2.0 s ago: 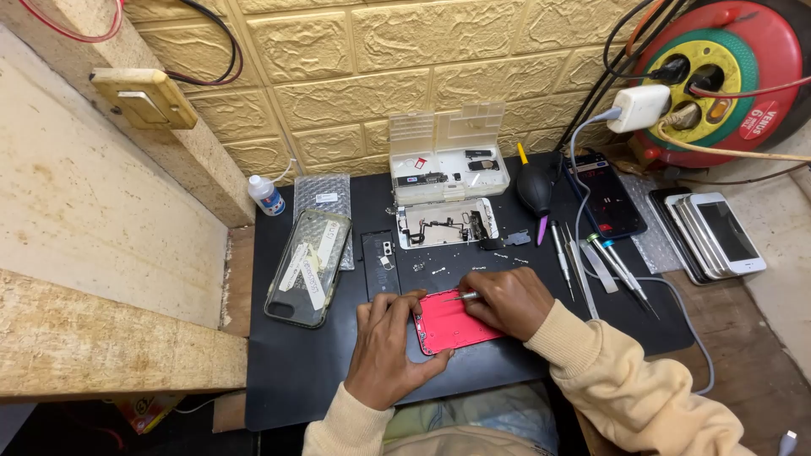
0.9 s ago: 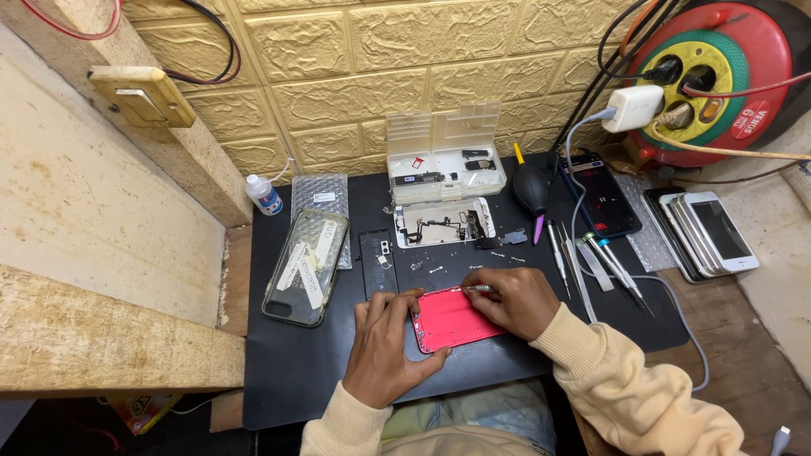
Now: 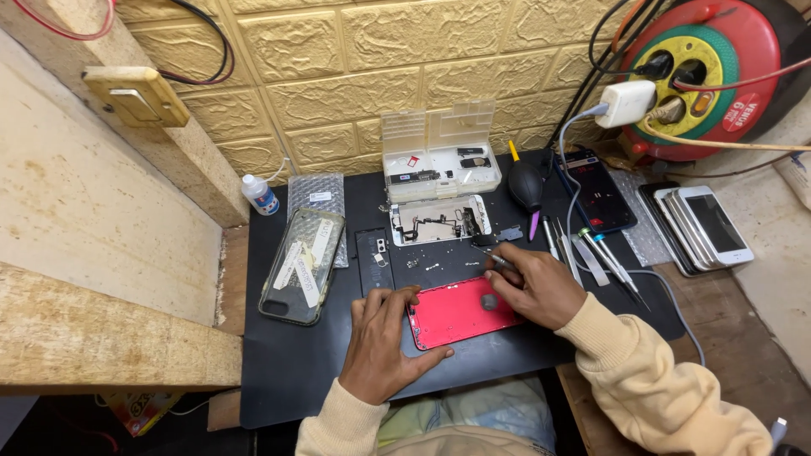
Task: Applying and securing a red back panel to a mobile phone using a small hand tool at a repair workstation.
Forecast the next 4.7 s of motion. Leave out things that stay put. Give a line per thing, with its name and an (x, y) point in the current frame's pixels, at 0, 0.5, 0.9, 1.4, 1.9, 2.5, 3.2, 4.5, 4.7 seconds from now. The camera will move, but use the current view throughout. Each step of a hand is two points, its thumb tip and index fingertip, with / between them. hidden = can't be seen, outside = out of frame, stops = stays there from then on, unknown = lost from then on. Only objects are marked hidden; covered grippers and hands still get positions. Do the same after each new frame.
slim silver hand tool: (504, 263) (476, 291) (478, 285) (472, 288) (469, 289) (465, 296) (466, 285) (468, 292) (465, 292)
right hand: (491, 276)/(494, 274) (470, 296)/(460, 288) (465, 291)/(462, 286) (459, 293)/(456, 288) (459, 293)/(457, 284) (455, 292)/(452, 288) (449, 287)/(452, 285) (459, 299)/(451, 290) (457, 298)/(451, 289)

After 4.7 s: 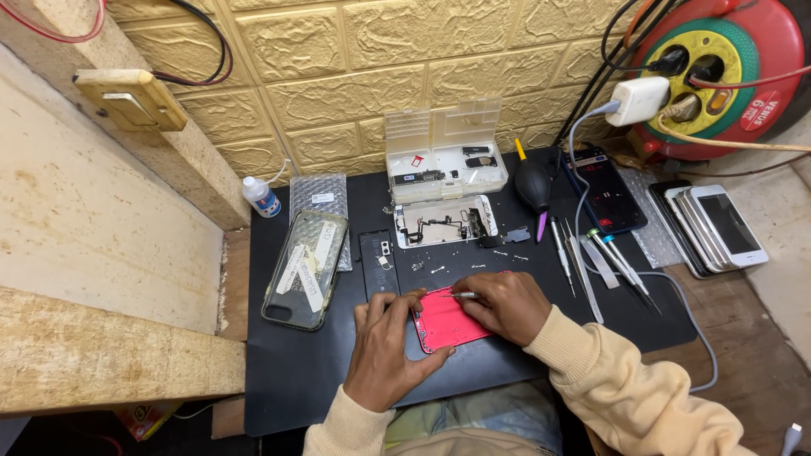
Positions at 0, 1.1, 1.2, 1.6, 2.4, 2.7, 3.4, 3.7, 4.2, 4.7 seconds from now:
slim silver hand tool: (473, 295) (480, 294) (481, 295) (490, 289) (478, 286) (476, 287) (481, 283) (487, 278) (478, 281) (478, 283)
left hand: (453, 351)/(422, 309) (444, 307)/(452, 302) (450, 308)/(456, 304) (442, 305)/(446, 307) (436, 301)/(438, 283) (438, 295)/(439, 288) (450, 290)/(446, 293) (449, 289)/(446, 292) (448, 290)/(445, 292) (439, 297)/(439, 286)
right hand: (464, 301)/(457, 292) (456, 301)/(461, 311) (456, 302)/(464, 314) (462, 302)/(459, 301) (468, 296)/(466, 286) (466, 295)/(465, 285) (470, 290)/(466, 282) (473, 285)/(471, 277) (464, 287)/(461, 283) (462, 291)/(462, 285)

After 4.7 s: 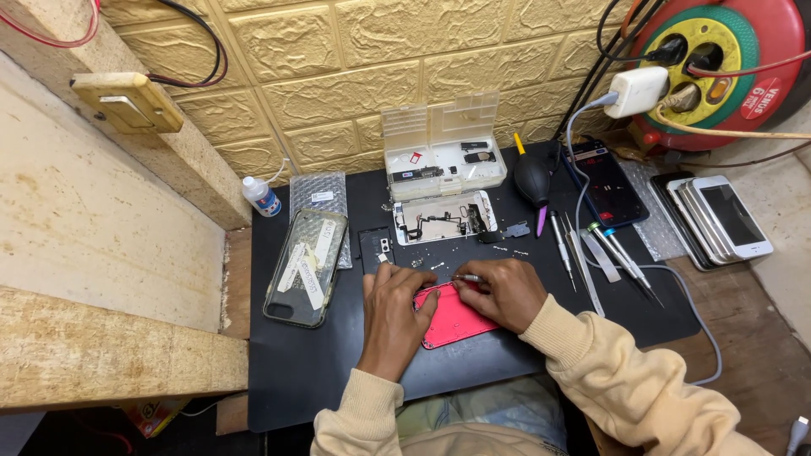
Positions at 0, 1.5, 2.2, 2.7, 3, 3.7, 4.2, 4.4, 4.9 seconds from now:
slim silver hand tool: (475, 279) (498, 267) (504, 275) (504, 275) (505, 276) (506, 278) (498, 280) (488, 278) (491, 277)
right hand: (459, 286)/(459, 281) (495, 267)/(486, 260) (493, 275)/(489, 271) (491, 275)/(487, 270) (493, 275)/(489, 273) (495, 276)/(491, 276) (493, 283)/(491, 280) (491, 291)/(491, 285) (498, 288)/(493, 293)

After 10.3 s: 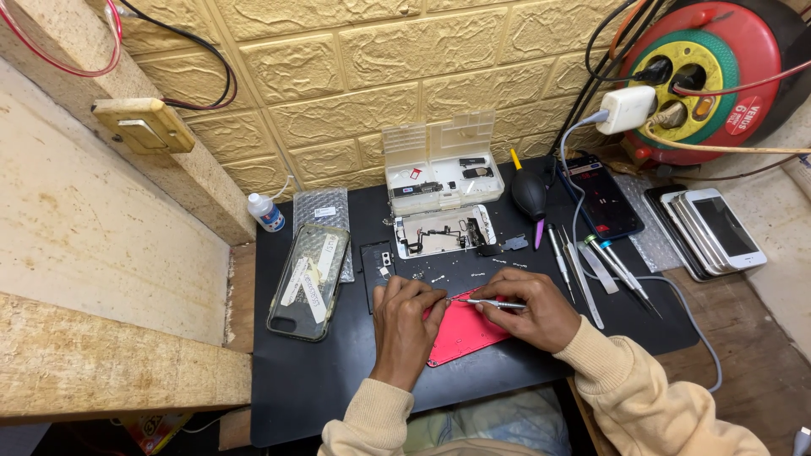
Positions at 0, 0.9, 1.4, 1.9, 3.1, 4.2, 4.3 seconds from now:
right hand: (476, 306)/(469, 299) (479, 306)/(470, 298) (480, 305)/(471, 298) (481, 301)/(476, 292) (482, 297)/(470, 290) stops

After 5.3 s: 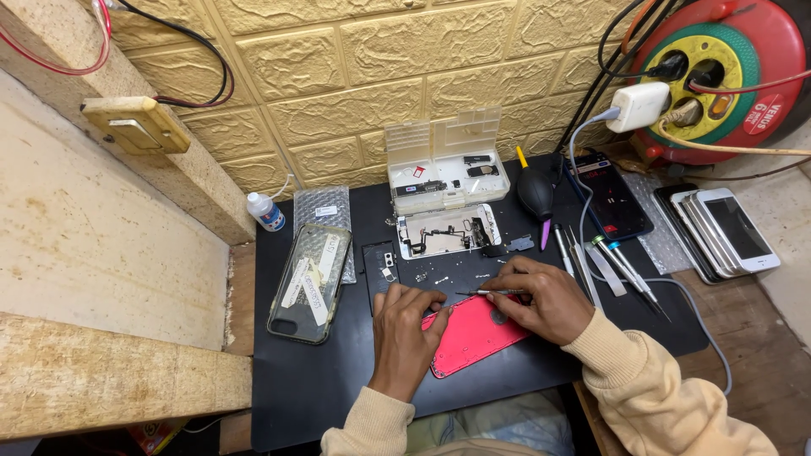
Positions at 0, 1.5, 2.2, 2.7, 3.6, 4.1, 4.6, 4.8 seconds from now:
slim silver hand tool: (497, 291) (499, 293) (504, 338) (499, 337) stops
left hand: (447, 308)/(446, 300) (448, 309)/(445, 300) (448, 313)/(449, 315) stops
right hand: (490, 295)/(481, 287) (491, 296)/(483, 289) (495, 335)/(489, 322) stops

